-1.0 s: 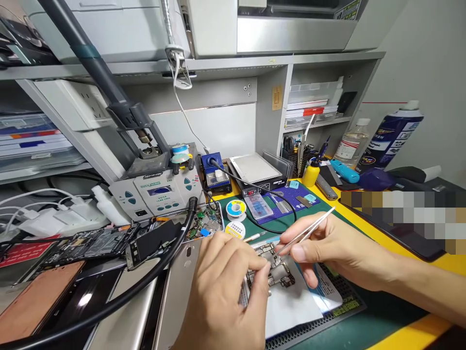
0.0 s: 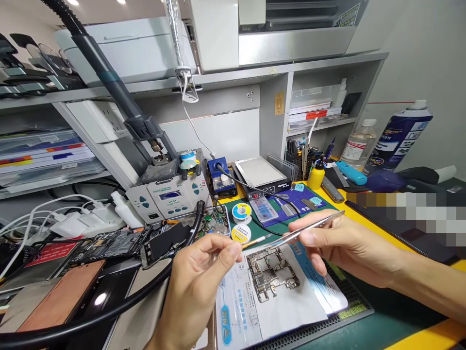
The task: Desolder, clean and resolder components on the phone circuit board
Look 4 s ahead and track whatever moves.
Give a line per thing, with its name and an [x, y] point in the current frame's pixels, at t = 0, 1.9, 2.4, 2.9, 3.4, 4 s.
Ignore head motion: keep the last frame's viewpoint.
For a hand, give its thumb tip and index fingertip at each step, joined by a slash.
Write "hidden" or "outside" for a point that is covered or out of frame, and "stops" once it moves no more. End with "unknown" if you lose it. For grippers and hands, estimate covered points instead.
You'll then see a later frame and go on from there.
metal tweezers: [299, 231] hidden [313, 221] [314, 217] stops
left hand: [240, 242]/[239, 259] outside outside [264, 297]/[263, 256] [255, 291]/[261, 246] [252, 298]/[264, 253]

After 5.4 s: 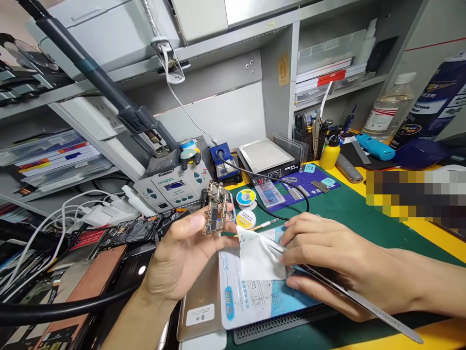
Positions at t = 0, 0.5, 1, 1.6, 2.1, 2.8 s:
metal tweezers: [331, 285] [368, 282] [314, 257] [329, 309] [334, 294] [332, 223]
phone circuit board: [217, 209] [199, 205] [252, 251] [197, 222] [234, 246] [256, 264]
white cleaning wipe: [261, 255] [276, 264] [282, 266] [263, 260] [272, 284] [276, 283]
left hand: [205, 214]/[224, 213] [191, 210]/[209, 209] [240, 285]/[258, 250] [185, 232]/[220, 221] [226, 281]/[232, 232] [242, 286]/[251, 250]
right hand: [294, 280]/[283, 275] [312, 266]/[313, 280] [279, 238]/[270, 246] [284, 287]/[280, 297] [293, 286]/[284, 288] [280, 237]/[278, 233]

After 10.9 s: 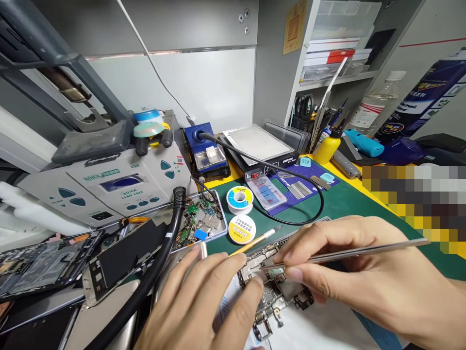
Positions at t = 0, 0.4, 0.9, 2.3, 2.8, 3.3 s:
metal tweezers: [342, 255] [363, 268] [413, 323] hidden hidden [361, 218]
left hand: [240, 330]/[256, 286] [238, 318]/[252, 295] [256, 324]/[268, 336] outside outside unknown
right hand: [282, 271]/[285, 283] [288, 289]/[285, 284] outside unknown

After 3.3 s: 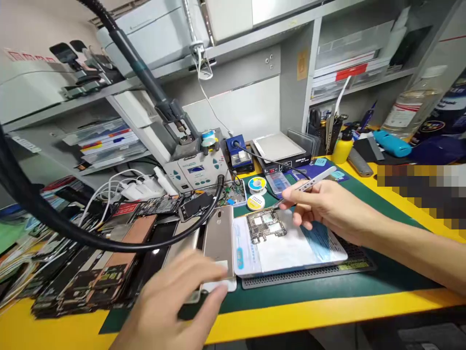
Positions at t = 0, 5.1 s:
metal tweezers: [307, 185] [283, 205]
right hand: [274, 194]/[283, 206] [265, 222]/[267, 219]

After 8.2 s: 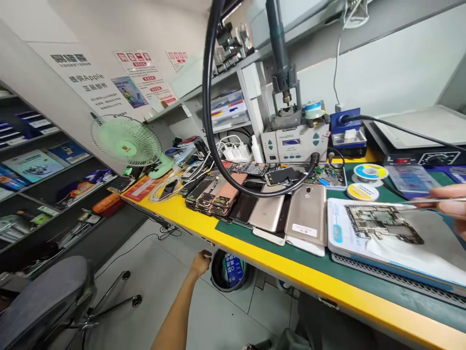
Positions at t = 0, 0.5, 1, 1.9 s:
phone circuit board: [383, 224] [383, 224] [383, 224] [351, 189]
white cleaning wipe: [397, 245] [397, 245] [397, 245] [397, 228]
left hand: [217, 255]/[213, 255] [201, 256]/[195, 254] unknown

